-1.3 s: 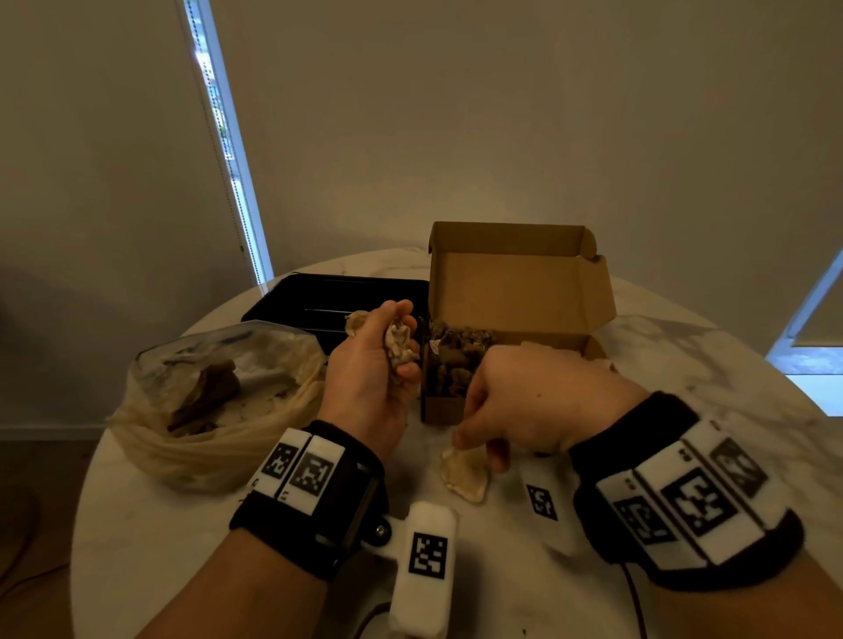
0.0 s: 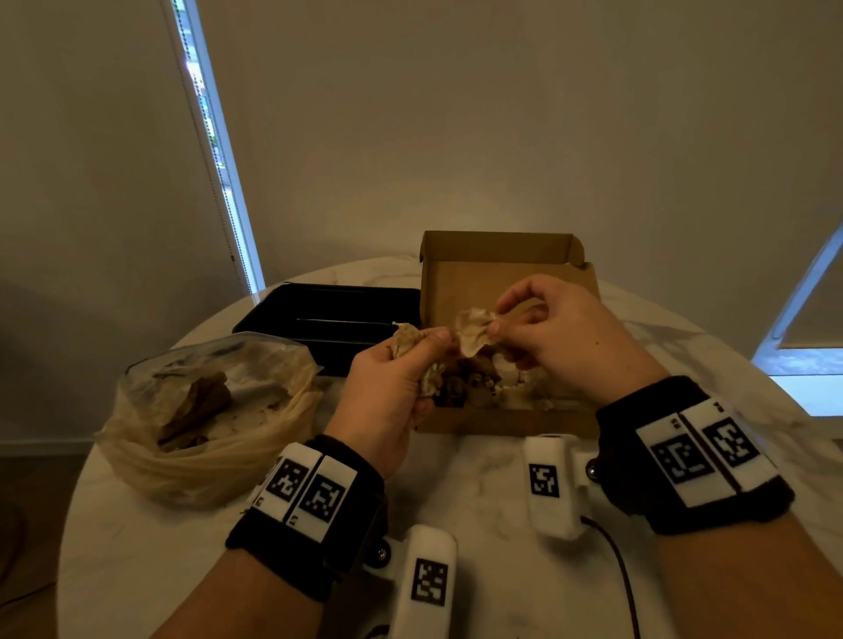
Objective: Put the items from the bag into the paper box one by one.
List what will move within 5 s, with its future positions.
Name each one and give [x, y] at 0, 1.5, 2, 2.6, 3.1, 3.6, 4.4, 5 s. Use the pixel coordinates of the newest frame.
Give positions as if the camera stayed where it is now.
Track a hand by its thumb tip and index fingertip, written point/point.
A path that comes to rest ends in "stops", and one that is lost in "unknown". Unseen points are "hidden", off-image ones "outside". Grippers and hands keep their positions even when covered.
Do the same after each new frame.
cream tea bag: hidden [425, 363] [452, 329] [516, 381] [506, 381] hidden hidden [518, 384]
beige tea bag: hidden hidden hidden hidden hidden [416, 337] [457, 335] [546, 351]
crumpled beige tea bag: [415, 356] [415, 363] [415, 352] [416, 358] [416, 365] [419, 372] [426, 381] [424, 374]
left hand: [444, 334]/[451, 337] [399, 299]/[447, 327] [437, 319]/[444, 320] [430, 320]/[434, 330] [404, 311]/[436, 331] [401, 300]/[444, 325] [443, 325]/[449, 324] [437, 327]/[447, 329]
right hand: [488, 325]/[496, 311] [416, 328]/[421, 337] [457, 322]/[461, 319] [522, 388]/[530, 380] [492, 359]/[518, 391] [425, 331]/[421, 336] [461, 327]/[466, 320] [557, 343]/[560, 337]

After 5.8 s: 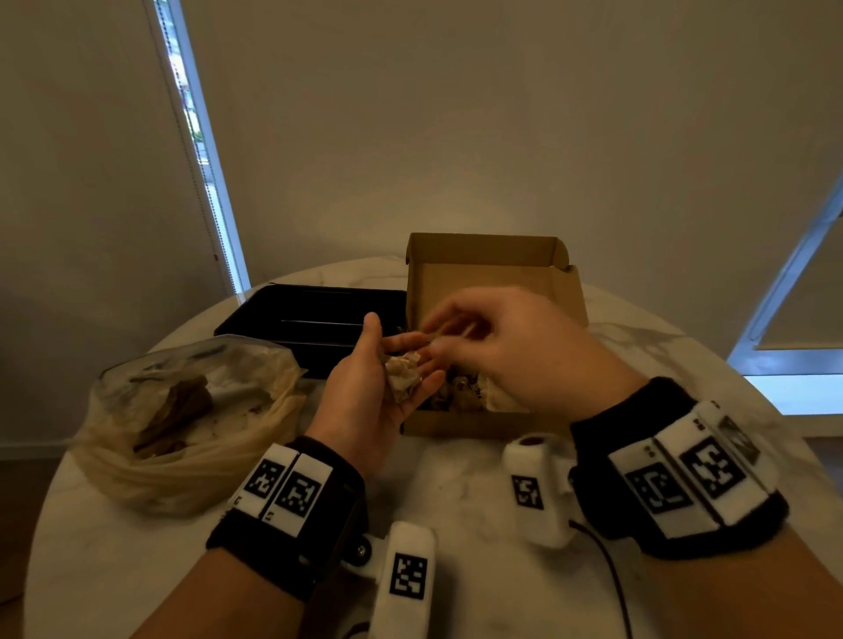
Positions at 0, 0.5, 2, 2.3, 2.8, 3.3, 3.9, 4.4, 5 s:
translucent yellowish plastic bag: [188, 426] [188, 426] [188, 426] [188, 426] [188, 426] [188, 426] [151, 434] [160, 454] [171, 457]
crumpled beige tea bag: [402, 374] [443, 336] [554, 372] [549, 380] hidden hidden hidden hidden hidden
left hand: [374, 313]/[429, 333] [414, 313]/[442, 325] [414, 374]/[412, 354] [410, 377]/[411, 356] [408, 374]/[412, 357] [244, 328]/[249, 314] [138, 467]/[101, 444] [138, 475]/[172, 442] [147, 482]/[169, 461]
right hand: [423, 337]/[415, 328] [455, 307]/[447, 310] [547, 385]/[563, 362] [558, 369]/[563, 354] [539, 371]/[542, 379] [268, 390]/[267, 401] [137, 494]/[166, 451] [172, 464]/[182, 444] [179, 477]/[192, 440]

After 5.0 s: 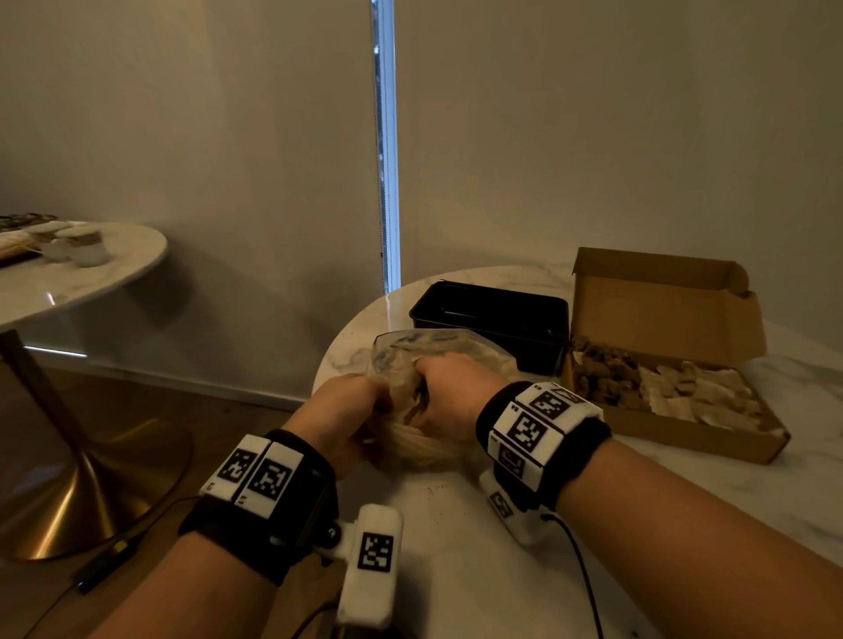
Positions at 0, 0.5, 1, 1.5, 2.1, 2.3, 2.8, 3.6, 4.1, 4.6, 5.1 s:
translucent yellowish plastic bag: [419, 395] [417, 396] [448, 366] stops
dark brown tea bag: hidden hidden [544, 319] [606, 331] [601, 353] [609, 336] [643, 328] [630, 365] [624, 369] hidden hidden
thin beige tea bag: hidden hidden [516, 324] [545, 350] [574, 375] [570, 373] [572, 349] [542, 368] [545, 363] [572, 370] [601, 343]
left hand: [390, 412]/[406, 400] [378, 408]/[394, 384] [422, 321]/[405, 290] [592, 303]/[626, 316] [590, 319]/[629, 328] [592, 319]/[619, 328] [592, 326]/[600, 326] [580, 378]/[578, 365] [567, 352]/[572, 355] [554, 305]/[607, 334] [608, 348]/[607, 342]
right hand: [407, 413]/[409, 390] [427, 382]/[433, 376] [503, 332]/[511, 324] [584, 339]/[585, 323] [607, 320]/[602, 320] [627, 307]/[622, 306] [649, 309]/[643, 315] [642, 362]/[639, 364] [640, 358]/[633, 367] [579, 333]/[580, 348] [621, 314]/[616, 328]

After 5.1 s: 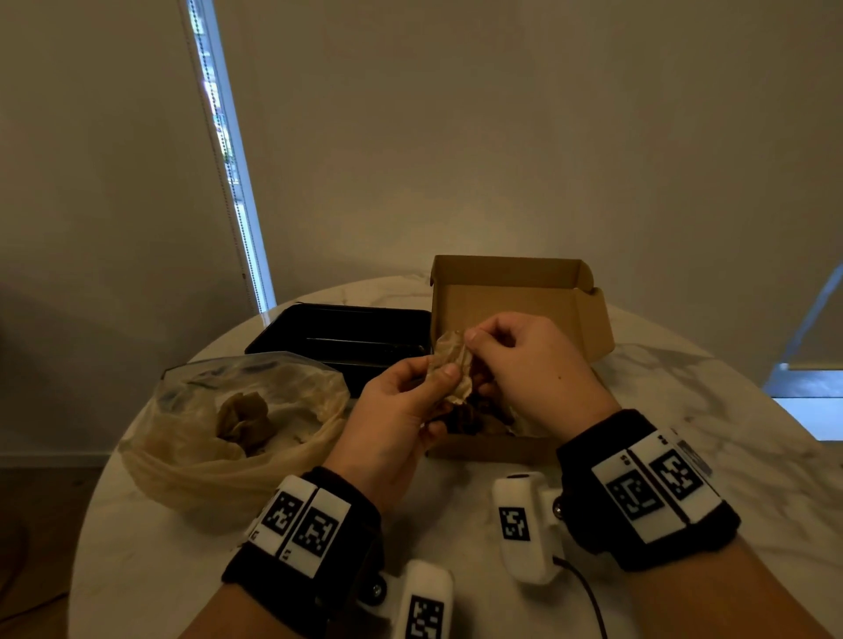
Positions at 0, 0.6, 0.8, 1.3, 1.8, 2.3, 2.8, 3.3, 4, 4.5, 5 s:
translucent yellowish plastic bag: [233, 433] [233, 433] [233, 433] [233, 433] [233, 433] [233, 433] [233, 433] [233, 433] [228, 456] [238, 457] [242, 462]
thin beige tea bag: [450, 364] [519, 364] [530, 406] [531, 413] [529, 414] [528, 416] [528, 416] [528, 416] hidden hidden hidden
small pale tea bag: hidden [449, 380] [446, 378] [448, 380] [454, 382] [515, 351] [521, 381] [517, 389] hidden hidden hidden
left hand: [453, 371]/[456, 362] [443, 367]/[445, 358] [441, 368]/[442, 360] [438, 365]/[442, 358] [445, 357]/[449, 350] [424, 381]/[426, 365] [431, 403]/[434, 387] [416, 392]/[430, 374] [217, 442]/[179, 435] [224, 472]/[236, 434] [216, 470]/[232, 459]
right hand: [462, 330]/[461, 346] [519, 347]/[522, 350] [531, 393]/[534, 392] [505, 387]/[519, 405] [450, 374]/[454, 379] [515, 348]/[517, 350] [520, 369]/[530, 369] [509, 354]/[508, 373] [283, 475]/[276, 476] [261, 467]/[271, 403] [290, 437]/[294, 431]

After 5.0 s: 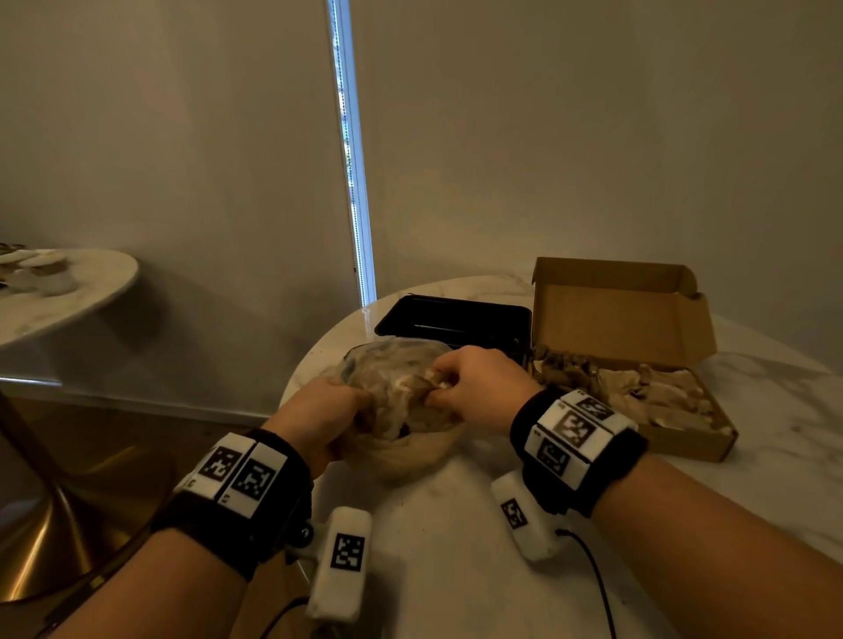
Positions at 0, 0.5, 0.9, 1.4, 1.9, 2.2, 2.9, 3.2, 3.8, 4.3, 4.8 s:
translucent yellowish plastic bag: [395, 408] [391, 389] stops
pale square tea bag: hidden [499, 330] [550, 339] [537, 354] [554, 341] [554, 348] [564, 355] [632, 359] [620, 379] hidden hidden
large cream tea bag: [428, 385] [497, 342] [532, 328] [544, 369] [559, 361] [563, 363] [540, 370] [503, 368] [509, 388] [514, 369] [552, 351]
left hand: [367, 415]/[378, 410] [382, 324]/[352, 303] [550, 316]/[563, 331] [526, 336]/[562, 344] [524, 336]/[560, 344] [530, 340]/[560, 343] [561, 354]/[566, 350] [523, 352]/[523, 350] [533, 383]/[528, 374] [493, 329]/[525, 341] [540, 345]/[550, 336]
right hand: [423, 397]/[425, 394] [496, 342]/[499, 348] [531, 355]/[534, 364] [563, 329]/[559, 342] [562, 333]/[565, 344] [564, 321]/[562, 339] [575, 348]/[580, 341] [636, 356]/[643, 351] [626, 361]/[640, 365] [579, 334]/[584, 359] [549, 343]/[554, 346]

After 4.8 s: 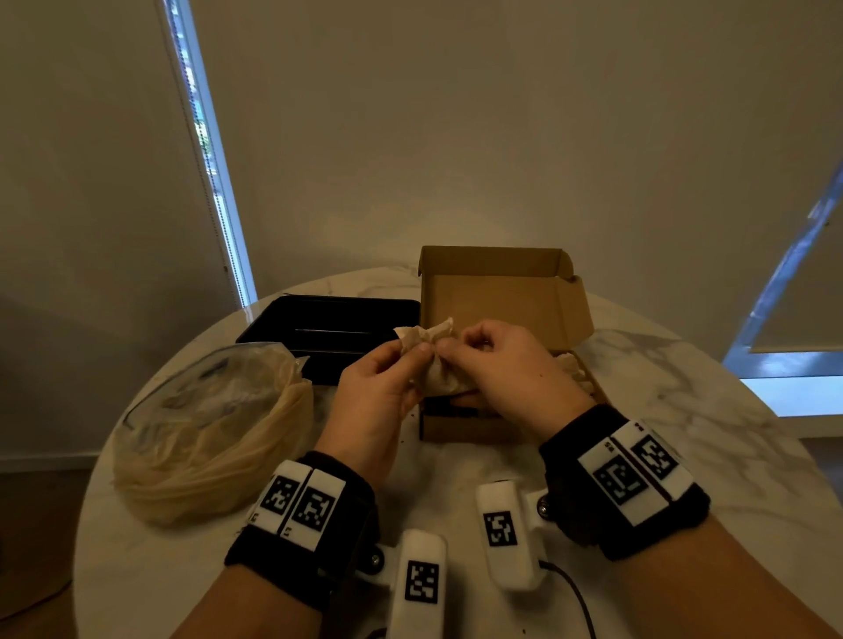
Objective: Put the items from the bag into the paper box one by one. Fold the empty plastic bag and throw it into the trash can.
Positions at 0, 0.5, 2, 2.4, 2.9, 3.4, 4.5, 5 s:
translucent yellowish plastic bag: [213, 433] [213, 433] [213, 433] [213, 433] [235, 427] [317, 436] [381, 505] [360, 501]
large cream tea bag: [433, 353] [475, 344] [545, 400] hidden hidden hidden hidden hidden
left hand: [424, 346]/[435, 334] [422, 342]/[425, 339] [418, 371]/[416, 361] [247, 316]/[253, 304] [199, 417]/[206, 411] [234, 434]/[255, 383] [282, 447]/[299, 439] [275, 390]/[279, 401]
right hand: [433, 342]/[440, 344] [481, 353]/[481, 335] [513, 348]/[505, 338] [323, 378]/[321, 365] [307, 365]/[324, 363] [401, 410]/[400, 404] [481, 428]/[484, 438] [435, 443]/[448, 470]

